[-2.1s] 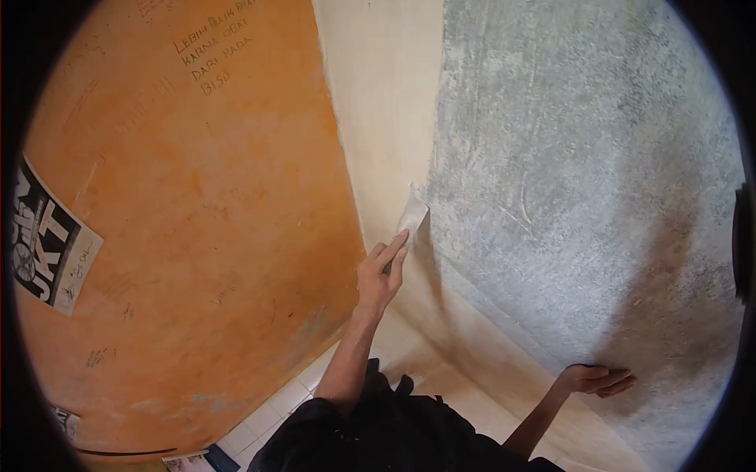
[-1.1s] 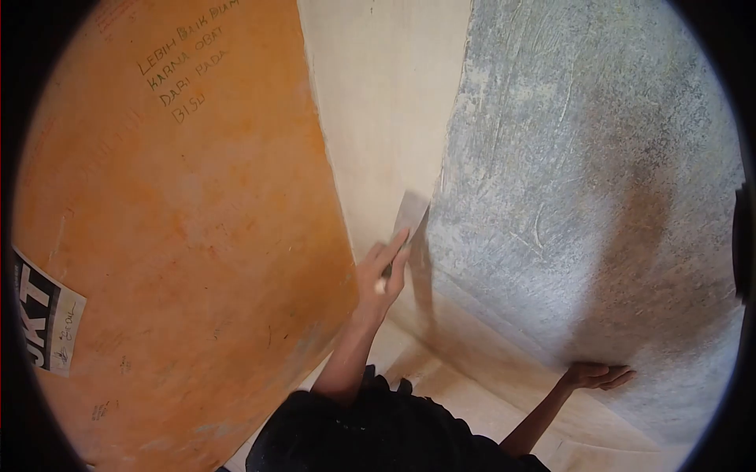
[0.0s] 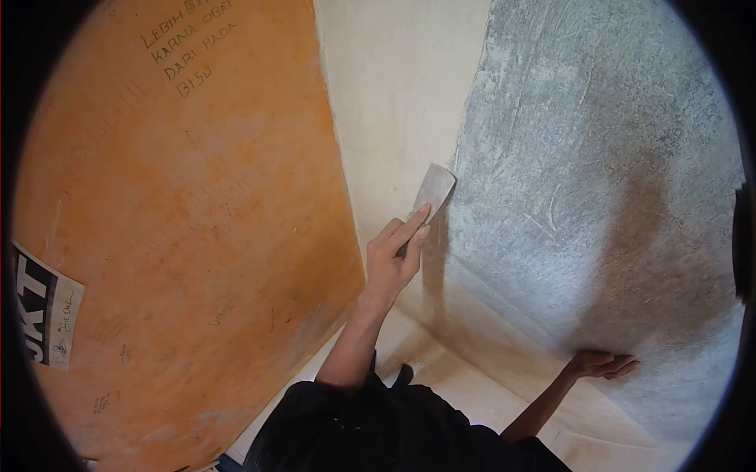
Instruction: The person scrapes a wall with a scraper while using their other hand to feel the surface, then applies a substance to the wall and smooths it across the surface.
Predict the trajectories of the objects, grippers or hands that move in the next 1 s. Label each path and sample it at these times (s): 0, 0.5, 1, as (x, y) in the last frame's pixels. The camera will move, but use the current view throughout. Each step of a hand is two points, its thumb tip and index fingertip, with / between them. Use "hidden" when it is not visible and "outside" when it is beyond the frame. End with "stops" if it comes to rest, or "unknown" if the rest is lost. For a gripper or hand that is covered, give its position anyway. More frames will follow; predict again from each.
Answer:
metal scraper with green handle: (424, 209) (405, 245) (407, 229)
left hand: (421, 233)/(422, 211) (404, 264)/(399, 242) (406, 246)/(402, 224)

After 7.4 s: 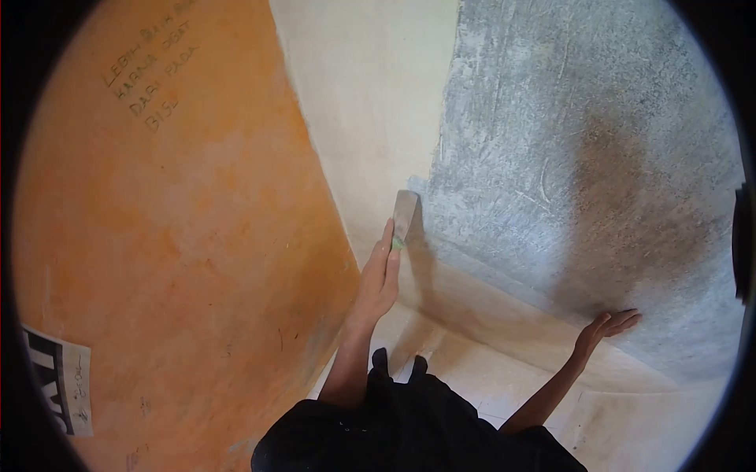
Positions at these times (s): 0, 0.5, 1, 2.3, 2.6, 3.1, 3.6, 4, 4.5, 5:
metal scraper with green handle: (400, 230) (393, 228) (425, 207) (392, 227) (390, 217) (403, 229) (411, 231) (413, 225) (411, 224) (407, 233)
left hand: (404, 253)/(387, 222) (388, 243)/(384, 226) (416, 227)/(411, 206) (388, 241)/(385, 225) (391, 231)/(386, 212) (397, 244)/(396, 228) (404, 243)/(403, 231) (405, 240)/(404, 227) (406, 237)/(407, 230) (403, 244)/(402, 233)
right hand: (607, 315)/(637, 312) (567, 290)/(600, 297) (555, 290)/(576, 292) (557, 294)/(584, 293) (555, 294)/(572, 290) (553, 297)/(561, 293) (554, 293)/(569, 291) (555, 290)/(590, 290) unknown

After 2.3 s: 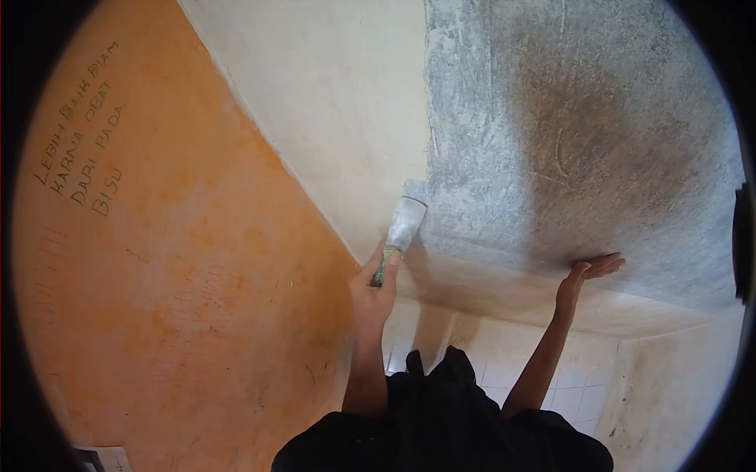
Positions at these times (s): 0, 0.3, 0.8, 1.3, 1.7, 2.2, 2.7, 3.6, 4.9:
metal scraper with green handle: (397, 240) (392, 230) (409, 238) (419, 238) stops
left hand: (397, 256)/(388, 239) (397, 245)/(387, 225) (407, 257)/(401, 239) (415, 255)/(410, 240) (415, 252)/(410, 236) (415, 248)/(414, 238) (414, 257)/(410, 242) (416, 250)/(424, 248) (422, 258)/(420, 247)
right hand: (585, 265)/(610, 255) (581, 263)/(594, 253) (578, 266)/(584, 259) (580, 263)/(592, 255) (583, 263)/(615, 252) unknown

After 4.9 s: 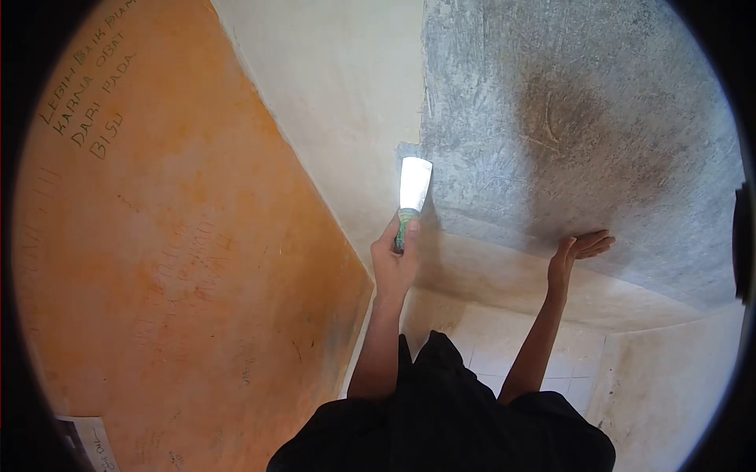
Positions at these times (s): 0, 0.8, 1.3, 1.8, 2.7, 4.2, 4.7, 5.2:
metal scraper with green handle: (410, 204) (411, 206) (415, 194) (416, 203) (416, 204) (440, 202) (434, 200) (447, 209)
left hand: (413, 223)/(411, 215) (415, 226)/(415, 219) (418, 217)/(425, 219) (416, 218)/(422, 225) (413, 222)/(429, 240) (429, 211)/(459, 195) (427, 210)/(455, 197) (445, 221)/(474, 211)

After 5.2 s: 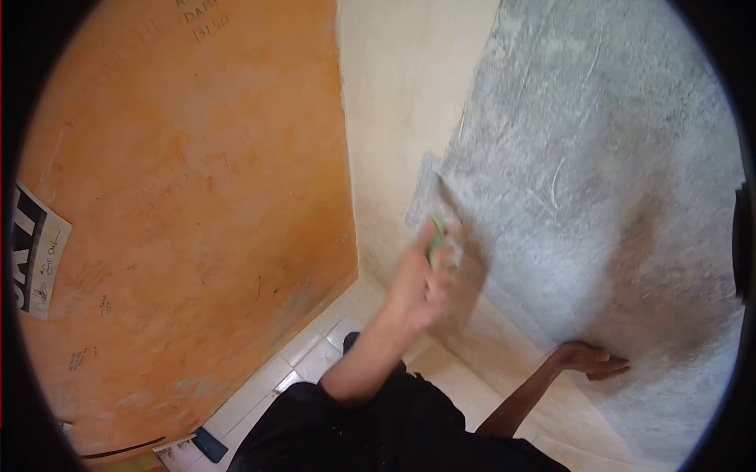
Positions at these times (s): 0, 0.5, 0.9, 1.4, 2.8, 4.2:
metal scraper with green handle: (438, 221) (457, 249) (441, 227) (428, 204) hidden (408, 197)
left hand: (431, 230)/(460, 234) (449, 248)/(474, 257) (434, 231)/(458, 236) (422, 214)/(451, 218) unknown
right hand: (607, 358)/(629, 362) (607, 358)/(629, 361) (606, 357)/(628, 361) (605, 356)/(628, 362) (605, 358)/(627, 361) (566, 330)/(593, 341)

